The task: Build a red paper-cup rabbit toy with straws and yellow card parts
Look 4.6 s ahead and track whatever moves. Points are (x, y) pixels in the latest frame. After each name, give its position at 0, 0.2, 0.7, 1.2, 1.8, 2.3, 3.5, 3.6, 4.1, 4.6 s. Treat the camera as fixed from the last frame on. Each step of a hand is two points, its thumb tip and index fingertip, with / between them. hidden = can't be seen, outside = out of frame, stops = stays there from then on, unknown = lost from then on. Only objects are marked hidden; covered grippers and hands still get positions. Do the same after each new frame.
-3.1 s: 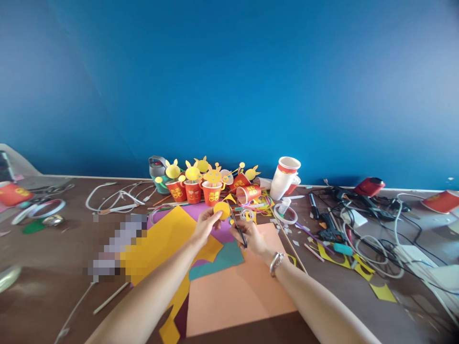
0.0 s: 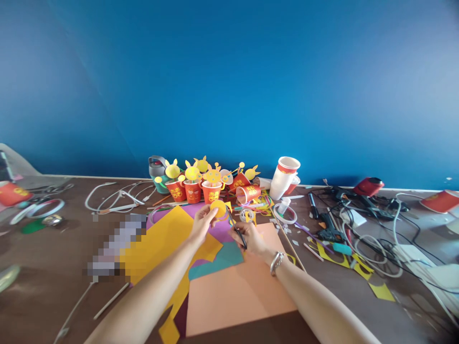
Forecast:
yellow card circle: (218, 208) (218, 208) (222, 207) (220, 207) (258, 241) (254, 248) stops
black and teal scissors: (238, 232) (240, 230) (244, 227) (233, 232) (229, 235) hidden (223, 229) stops
white marker with teal band: hidden hidden hidden hidden hidden hidden (253, 206) (252, 213) (252, 222) (271, 227)
left hand: (219, 208)/(219, 211) (218, 207)/(218, 212) (221, 209)/(218, 214) (223, 211)/(223, 214) (240, 238)/(243, 239) (245, 256)/(251, 255) (239, 232)/(242, 215) (239, 232)/(242, 216) (237, 231)/(242, 229) (227, 227)/(236, 210)
right hand: (226, 235)/(234, 238) (228, 231)/(234, 231) (243, 228)/(243, 228) (235, 242)/(233, 230) (262, 238)/(259, 235) (268, 224)/(263, 227) (258, 207)/(255, 207) (250, 217)/(247, 217) (237, 219)/(243, 226) (255, 223)/(251, 224)

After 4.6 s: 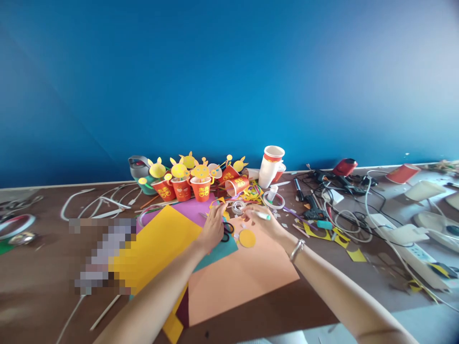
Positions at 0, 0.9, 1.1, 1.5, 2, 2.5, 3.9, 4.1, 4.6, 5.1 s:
white marker with teal band: (262, 215) (276, 223) (262, 218) (263, 222) stops
left hand: (220, 220)/(227, 203) (238, 246)/(240, 247) stops
right hand: (246, 213)/(242, 215) (259, 214)/(257, 218) (254, 212)/(253, 223) (249, 220)/(257, 225) stops

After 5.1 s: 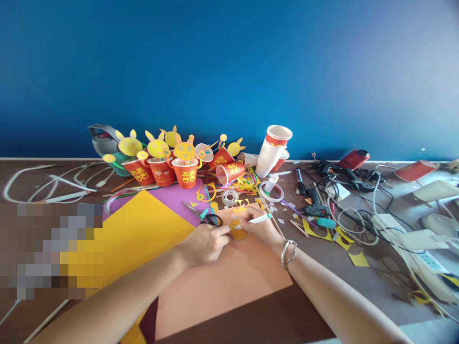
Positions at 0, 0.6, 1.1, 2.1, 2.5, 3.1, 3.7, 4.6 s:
right hand: (240, 218)/(251, 223) (242, 211)/(249, 218) (245, 214)/(253, 221) stops

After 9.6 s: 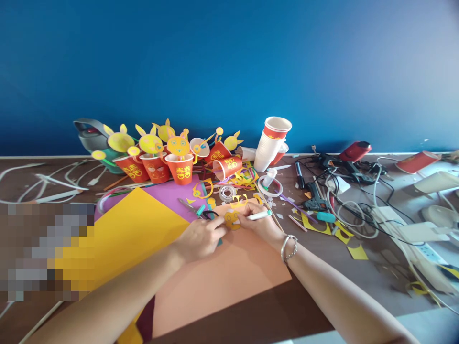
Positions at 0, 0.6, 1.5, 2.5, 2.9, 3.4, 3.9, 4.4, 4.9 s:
white marker with teal band: (254, 217) (257, 215) (256, 217) (256, 216) (256, 215) (257, 214) (256, 215) (258, 212) (260, 210)
right hand: (239, 216)/(249, 220) (242, 214)/(252, 219) (243, 218)/(251, 221) (243, 217)/(251, 219) (242, 216)/(252, 219) (241, 215)/(250, 219) (241, 215)/(251, 219) (242, 208)/(251, 214) (244, 206)/(253, 214)

